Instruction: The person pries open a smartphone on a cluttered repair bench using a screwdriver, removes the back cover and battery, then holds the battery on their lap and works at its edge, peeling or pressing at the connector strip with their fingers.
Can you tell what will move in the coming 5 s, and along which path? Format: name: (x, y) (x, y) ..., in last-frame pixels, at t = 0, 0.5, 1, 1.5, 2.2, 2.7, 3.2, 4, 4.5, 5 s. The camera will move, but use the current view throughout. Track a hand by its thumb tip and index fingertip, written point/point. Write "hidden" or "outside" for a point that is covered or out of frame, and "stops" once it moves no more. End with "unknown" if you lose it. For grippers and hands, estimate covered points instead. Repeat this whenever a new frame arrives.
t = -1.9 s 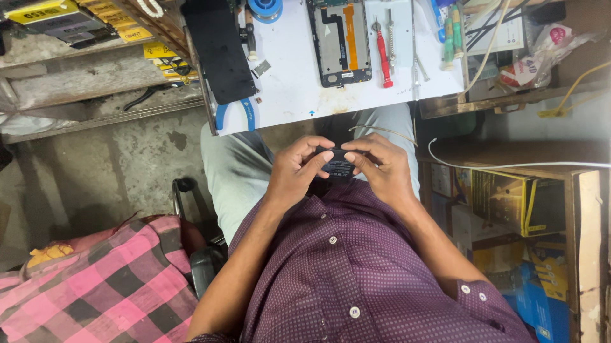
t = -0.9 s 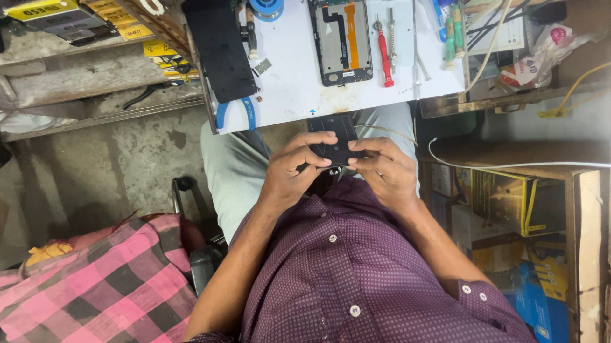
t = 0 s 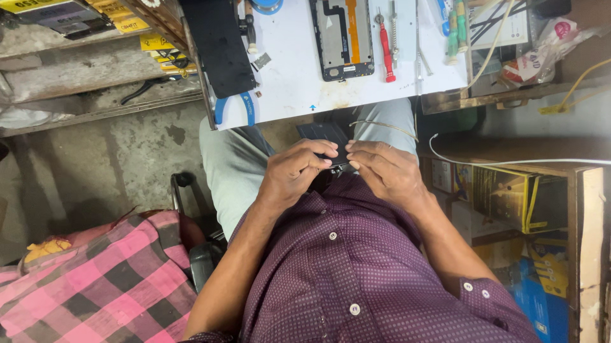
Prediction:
black phone battery: (326, 145) (334, 176) (331, 182) stops
left hand: (329, 164)/(325, 164) (332, 163)/(326, 146) (328, 164)/(327, 154) (330, 166)/(326, 166) (332, 166)/(329, 166) (330, 166)/(327, 166) (330, 166)/(327, 166) (332, 169)/(330, 167) (325, 163)/(322, 162) (329, 166)/(327, 166)
right hand: (353, 160)/(353, 154) (356, 166)/(351, 165) (354, 168)/(347, 172) (352, 168)/(347, 173) (351, 168)/(348, 174) (350, 164)/(353, 158) (346, 170)/(344, 163) (349, 171)/(344, 165) (357, 164)/(351, 156) (357, 172)/(353, 165)

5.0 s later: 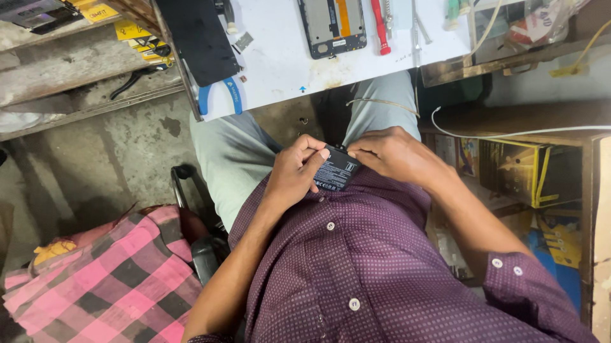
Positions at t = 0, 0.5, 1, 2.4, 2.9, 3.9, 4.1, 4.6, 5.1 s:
black phone battery: (333, 168) (332, 169) (335, 171) (337, 173) (337, 172) (354, 169) stops
left hand: (326, 152)/(324, 151) (326, 153)/(324, 153) (327, 154)/(326, 154) (329, 156)/(327, 155) (330, 156)/(327, 155) (348, 151)/(351, 143) (351, 150)/(351, 147) (352, 152)/(349, 150) (357, 151)/(357, 149)
right hand: (355, 156)/(351, 149) (354, 159)/(351, 151) (356, 157)/(352, 158) (354, 158)/(349, 160) (354, 156)/(349, 158) (376, 152)/(375, 144) (377, 152)/(378, 150) (372, 155)/(372, 155) (371, 155)/(372, 155)

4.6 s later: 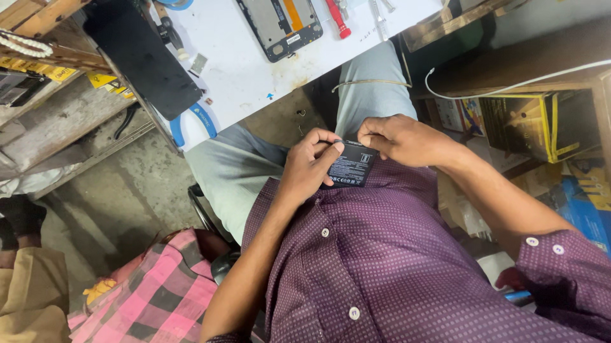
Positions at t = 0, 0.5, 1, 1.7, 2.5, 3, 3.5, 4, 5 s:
black phone battery: (348, 164) (349, 165) (346, 165) (345, 166) (281, 106) (274, 112) (278, 119) (273, 113) (284, 119)
left hand: (341, 146)/(340, 143) (346, 144)/(347, 140) (342, 142)/(343, 144) (342, 143)/(342, 144) (275, 78)/(260, 47) (263, 85)/(241, 52) (268, 89)/(244, 59) (263, 91)/(247, 66) (272, 97)/(272, 83)
right hand: (363, 143)/(365, 143) (362, 144)/(364, 143) (367, 142)/(361, 135) (373, 146)/(359, 138) (305, 65)/(298, 54) (286, 77)/(274, 51) (288, 83)/(262, 64) (289, 89)/(280, 60) (296, 101)/(291, 82)

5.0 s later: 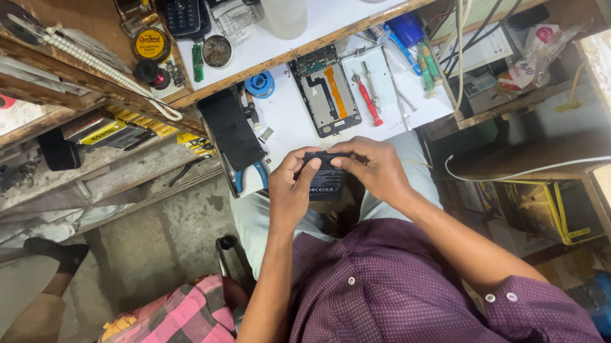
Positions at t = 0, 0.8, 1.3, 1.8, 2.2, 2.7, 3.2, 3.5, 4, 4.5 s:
black phone battery: (324, 176) (324, 179) (325, 182) (335, 174) (334, 169) (321, 157) (316, 153) (318, 152) (319, 153) (321, 155)
left hand: (317, 159)/(318, 149) (320, 174)/(313, 167) (321, 175)/(315, 169) (323, 185)/(319, 184) (321, 186)/(320, 187) (324, 184)/(320, 188) (325, 184)/(324, 188) (317, 180)/(320, 182) (309, 177)/(312, 179) (312, 174)/(314, 174)
right hand: (335, 163)/(333, 149) (343, 175)/(336, 168) (341, 181)/(337, 169) (344, 188)/(344, 184) (344, 193)/(344, 186) (361, 170)/(361, 150) (355, 166)/(344, 158) (355, 166)/(344, 158) (348, 172)/(340, 158) (346, 168)/(342, 161)

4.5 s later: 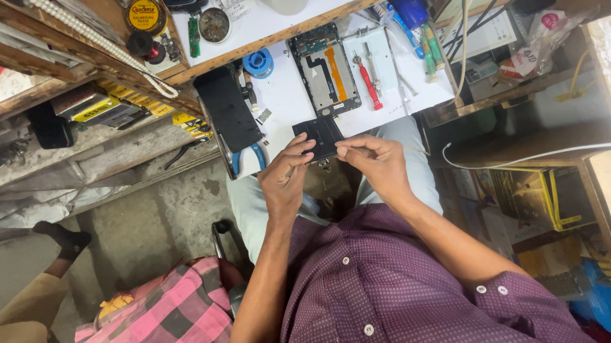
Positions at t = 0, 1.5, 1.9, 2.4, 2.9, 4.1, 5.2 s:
black phone battery: (320, 139) (324, 169) (322, 172) (326, 178) (326, 188) (331, 197) (332, 204)
left hand: (310, 158)/(312, 157) (316, 155)/(311, 141) (317, 156)/(313, 142) (320, 157)/(315, 142) (325, 169)/(320, 152) (332, 180)/(329, 161) (336, 187)/(332, 163)
right hand: (344, 152)/(340, 145) (344, 147)/(340, 151) (347, 156)/(340, 154) (344, 152)/(339, 155) (343, 168)/(342, 159) (343, 177)/(333, 145) (346, 181)/(337, 148)

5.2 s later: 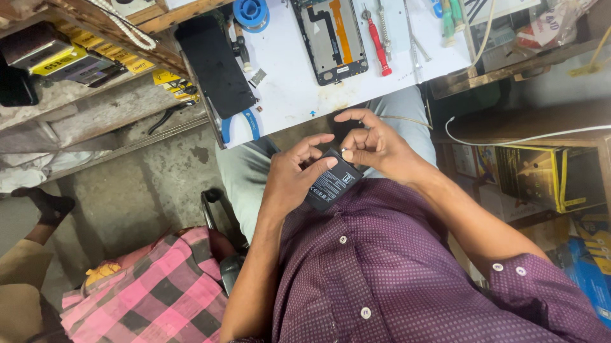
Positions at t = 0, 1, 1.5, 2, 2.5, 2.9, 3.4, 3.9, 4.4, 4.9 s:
black phone battery: (330, 180) (329, 183) (331, 180) (329, 172) (331, 174) (331, 173) (330, 173) (328, 173) (324, 176) (321, 170)
left hand: (335, 162)/(332, 136) (334, 163)/(331, 137) (334, 164)/(334, 143) (325, 156)/(324, 141) (328, 154)/(327, 144) (330, 156)/(330, 150) (329, 155)/(330, 150) (328, 153)/(327, 148) (326, 155)/(325, 151) (320, 151)/(320, 147)
right hand: (347, 156)/(338, 120) (344, 158)/(335, 120) (345, 156)/(334, 129) (351, 154)/(345, 121) (349, 153)/(352, 120) (350, 152)/(353, 121) (349, 149)/(352, 124) (349, 154)/(355, 138) (346, 158)/(333, 144) (342, 148)/(338, 128)

